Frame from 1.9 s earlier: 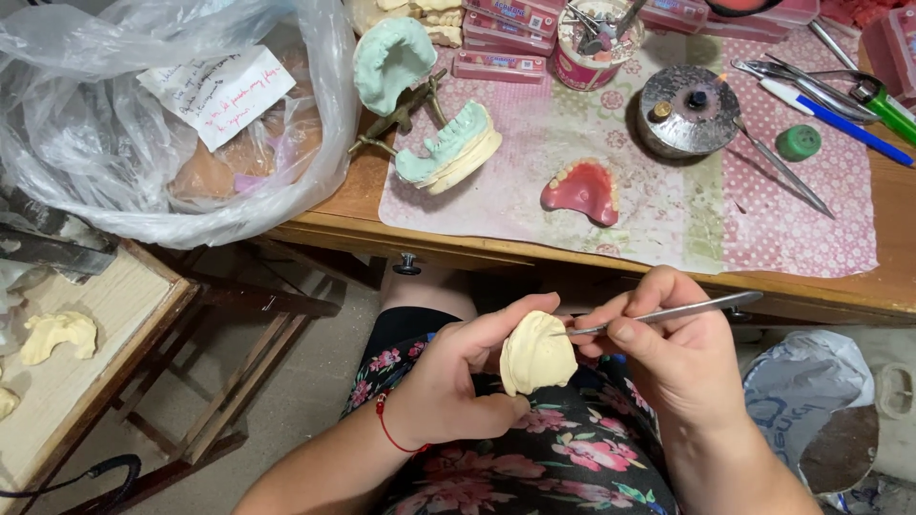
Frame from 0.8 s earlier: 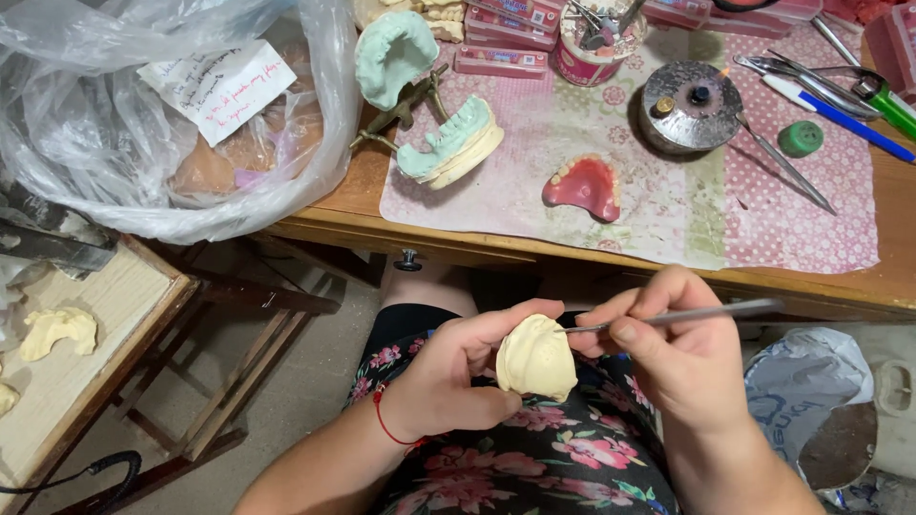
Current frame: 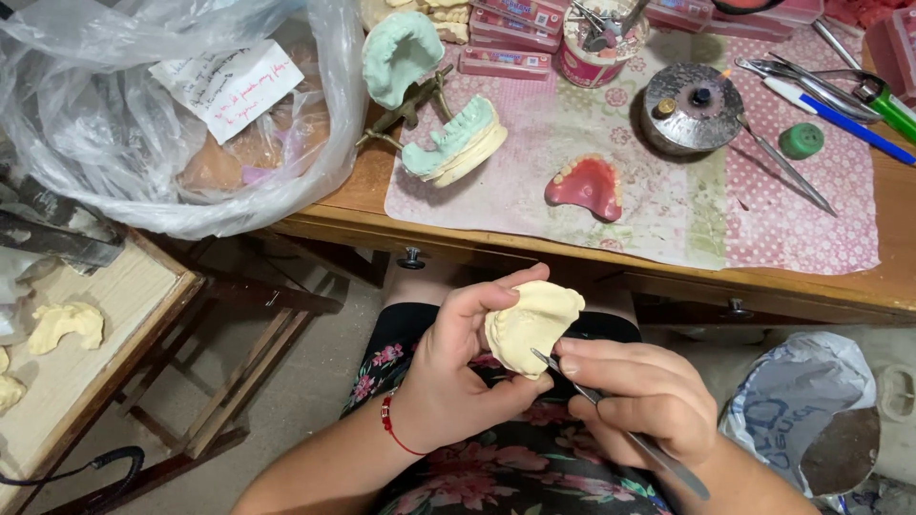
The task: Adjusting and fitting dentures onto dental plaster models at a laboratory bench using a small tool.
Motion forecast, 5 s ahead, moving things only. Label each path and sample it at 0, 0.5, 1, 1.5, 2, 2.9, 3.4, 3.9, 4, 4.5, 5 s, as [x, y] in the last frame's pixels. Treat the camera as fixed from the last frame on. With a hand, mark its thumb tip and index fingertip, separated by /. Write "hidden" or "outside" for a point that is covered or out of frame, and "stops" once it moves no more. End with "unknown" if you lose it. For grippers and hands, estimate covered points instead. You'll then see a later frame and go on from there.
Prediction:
cream plaster dental model: [531, 326] [528, 330] [530, 331] [533, 338] [539, 324] [532, 303] [546, 334] [543, 349] [542, 348] [543, 345] [536, 340]
metal scalpel: [620, 422] [625, 411] [629, 421] [625, 410] [633, 378] [630, 378] [668, 418] [650, 426] [647, 425] [656, 423] [619, 407]
left hand: [547, 380]/[514, 308] [541, 385]/[517, 306] [542, 385]/[521, 304] [545, 393]/[524, 303] [506, 357]/[550, 295] [509, 340]/[549, 277] [550, 344]/[561, 314] [548, 351]/[566, 332] [545, 354]/[566, 331] [550, 353]/[561, 325] [544, 350]/[548, 328]
right hand: [576, 404]/[604, 412] [582, 397]/[604, 400] [582, 402]/[601, 408] [586, 395]/[605, 394] [588, 369]/[603, 366] [594, 364]/[607, 362] [626, 408]/[654, 408] [606, 416]/[637, 416] [602, 413]/[631, 413] [617, 407]/[644, 410] [587, 393]/[607, 396]

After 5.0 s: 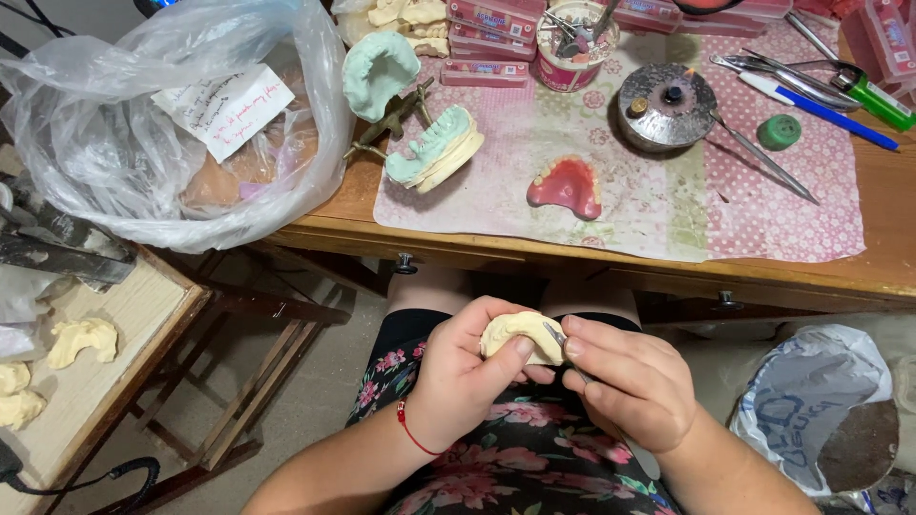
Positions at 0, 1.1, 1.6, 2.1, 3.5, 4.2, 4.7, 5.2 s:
cream plaster dental model: [521, 335] [510, 345] [506, 352] [512, 361] [485, 307] [477, 295] [468, 281] [493, 305]
metal scalpel: [601, 396] [628, 400] [621, 403] [622, 400] [779, 227] [750, 197] stops
pink wax denture: [565, 186] [565, 186] [565, 186] [565, 186] [565, 186] [564, 186] [541, 283] [501, 331]
left hand: [529, 345]/[533, 323] [513, 350]/[525, 326] [517, 350]/[527, 330] [528, 364]/[534, 345] [495, 330]/[488, 255] [483, 331]/[471, 257] [487, 345]/[460, 252] [523, 404]/[502, 289]
right hand: [572, 385]/[587, 386] [595, 401]/[619, 394] [582, 402]/[603, 398] [578, 400]/[598, 394] [805, 237]/[770, 235] [562, 199]/[594, 161] [556, 266]/[566, 251] [526, 316]/[535, 300]

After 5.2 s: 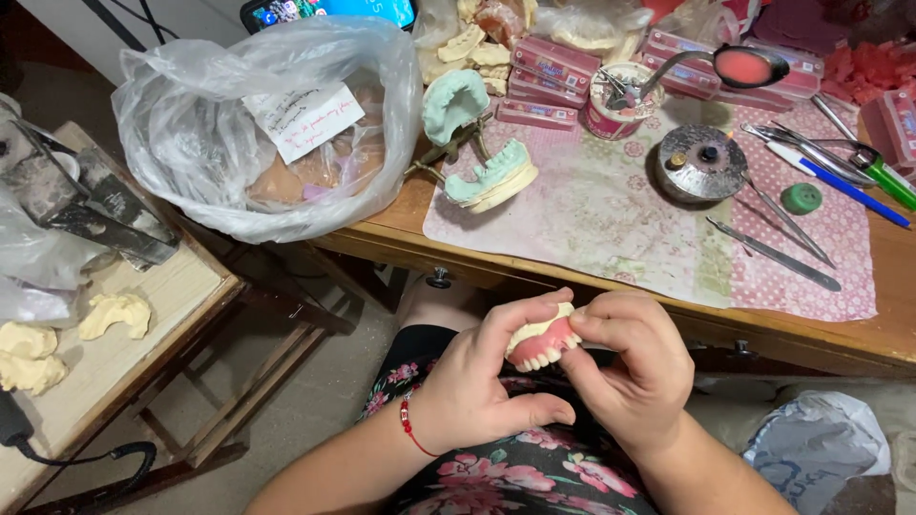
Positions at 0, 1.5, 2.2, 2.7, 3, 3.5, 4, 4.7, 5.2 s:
cream plaster dental model: [538, 323] [565, 374] [549, 379] [534, 331] [546, 337] [528, 327] [522, 338] [537, 366] [535, 363]
pink wax denture: [544, 348] [571, 410] [547, 408] [534, 359] [531, 351] [524, 345] [511, 351] [515, 373] [519, 389]
left hand: [565, 417]/[550, 309] [538, 406]/[576, 370] [550, 408]/[540, 372] [518, 347]/[522, 322] [531, 344]/[528, 324] [528, 338]/[520, 316] [532, 347]/[523, 324] [527, 347]/[530, 338] [519, 353]/[523, 334]
right hand: [566, 338]/[576, 323] [571, 404]/[600, 388] [574, 379]/[563, 347] [554, 361]/[553, 324] [542, 363]/[583, 299] [550, 364]/[551, 320] [546, 372]/[547, 329] [531, 396]/[534, 352] [525, 403]/[532, 367]

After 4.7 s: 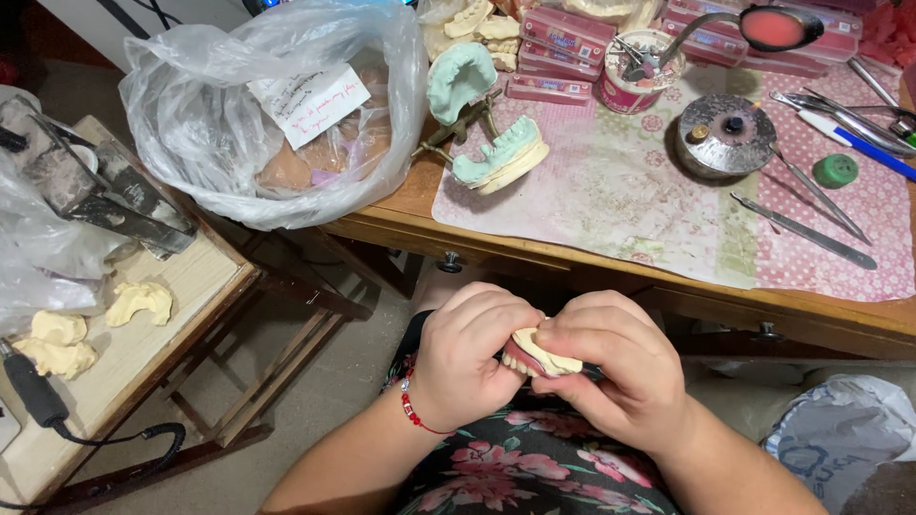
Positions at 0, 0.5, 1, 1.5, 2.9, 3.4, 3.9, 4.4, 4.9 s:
cream plaster dental model: [545, 352] [543, 349] [546, 352] [545, 337] [615, 306] [644, 306] [665, 310] [660, 315] [672, 343]
pink wax denture: [522, 359] [526, 376] [532, 381] [539, 369] [571, 304] [546, 280] [549, 283] [543, 286] [540, 286]
left hand: [534, 333]/[538, 324] [525, 339]/[531, 319] [533, 346]/[531, 320] [536, 341]/[529, 307] [578, 286]/[581, 255] [580, 275]/[575, 246] [581, 277]/[576, 248] [577, 281]/[573, 251] [578, 288]/[569, 257]
right hand: [539, 383]/[542, 338] [532, 389]/[540, 353] [541, 392]/[544, 367] [566, 384]/[574, 353] [601, 337]/[635, 268] [645, 349]/[668, 259] [653, 328]/[690, 269] [656, 339]/[678, 271] [709, 354]/[651, 290]

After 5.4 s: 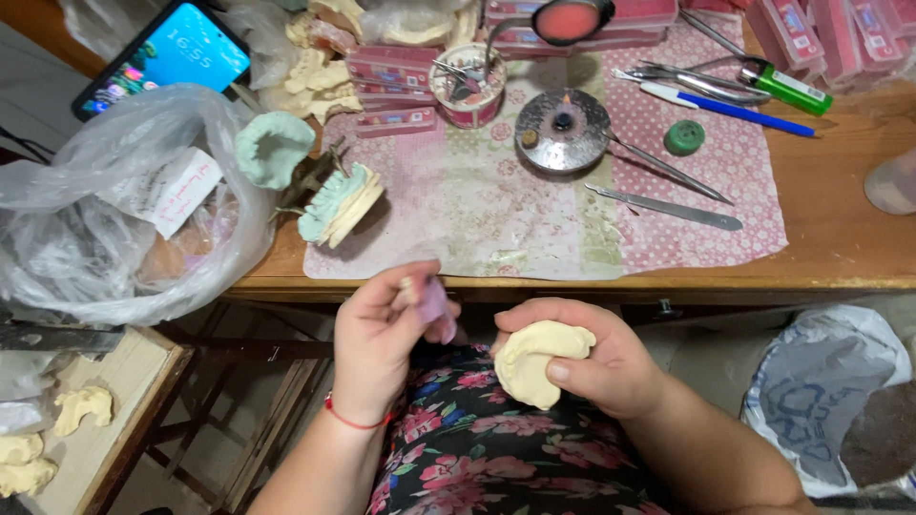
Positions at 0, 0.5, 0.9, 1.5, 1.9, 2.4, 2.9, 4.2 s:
cream plaster dental model: [540, 360] [548, 357] [522, 338] [583, 229] [571, 234] stops
metal scalpel: [664, 207] [664, 207] [664, 207] [664, 207] [664, 207] [645, 206] [667, 218] [398, 329]
pink wax denture: [432, 305] [491, 206] [457, 219] stops
articulator with mint-green dental casts: [308, 180] [308, 180] [308, 180] [308, 180] [311, 179] [311, 193] [311, 208] [307, 403]
left hand: [443, 303]/[436, 265] [472, 207]/[452, 215] [435, 248]/[428, 222] [235, 212]/[196, 166] [310, 178]/[252, 100] [291, 163]/[247, 116] [287, 179]/[247, 133] [275, 371]/[283, 305]
right hand: [546, 370]/[504, 320] [568, 356]/[553, 305] [539, 335]/[536, 293] [599, 215]/[621, 196] [592, 215]/[615, 193] [667, 207]/[673, 193] [688, 237]/[677, 211] [339, 383]/[388, 337]

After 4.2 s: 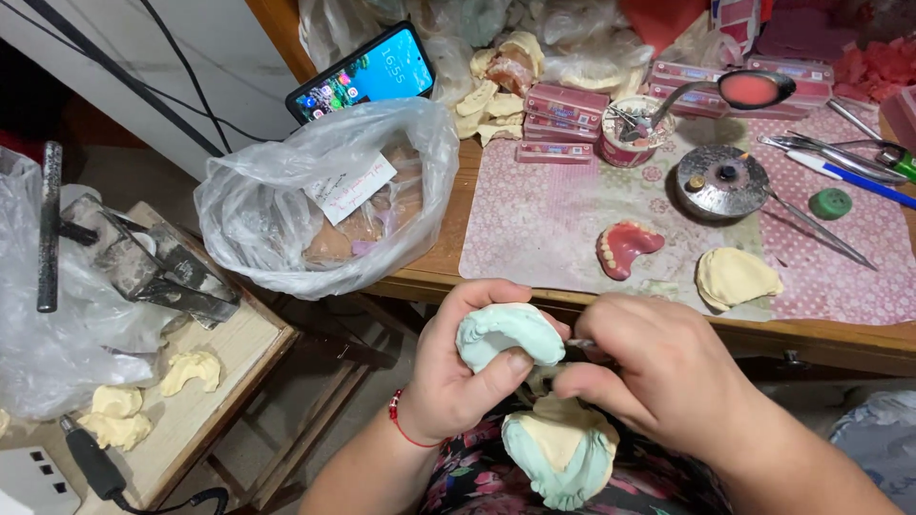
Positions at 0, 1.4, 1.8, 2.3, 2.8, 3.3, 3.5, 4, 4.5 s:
metal scalpel: [587, 343] [568, 333] [570, 335] [567, 322] [564, 326] [566, 322] [566, 323] [575, 317] [575, 316]
articulator with mint-green dental casts: [537, 396] [537, 392] [536, 390] [535, 384] [540, 372] [538, 380] [539, 381] [547, 376] [548, 375]
left hand: [526, 360]/[522, 302] [529, 351]/[521, 297] [529, 348]/[521, 294] [531, 337]/[518, 288] [532, 328]/[519, 278] [535, 338]/[523, 286] [537, 335]/[525, 282] [543, 328]/[529, 277] [543, 329]/[533, 276]
right hand: [564, 382]/[590, 348] [549, 369]/[588, 347] [549, 366]/[584, 343] [549, 350]/[579, 330] [542, 345]/[587, 327] [544, 359]/[583, 333] [545, 353]/[583, 332] [551, 343]/[594, 328] [549, 347]/[594, 326]

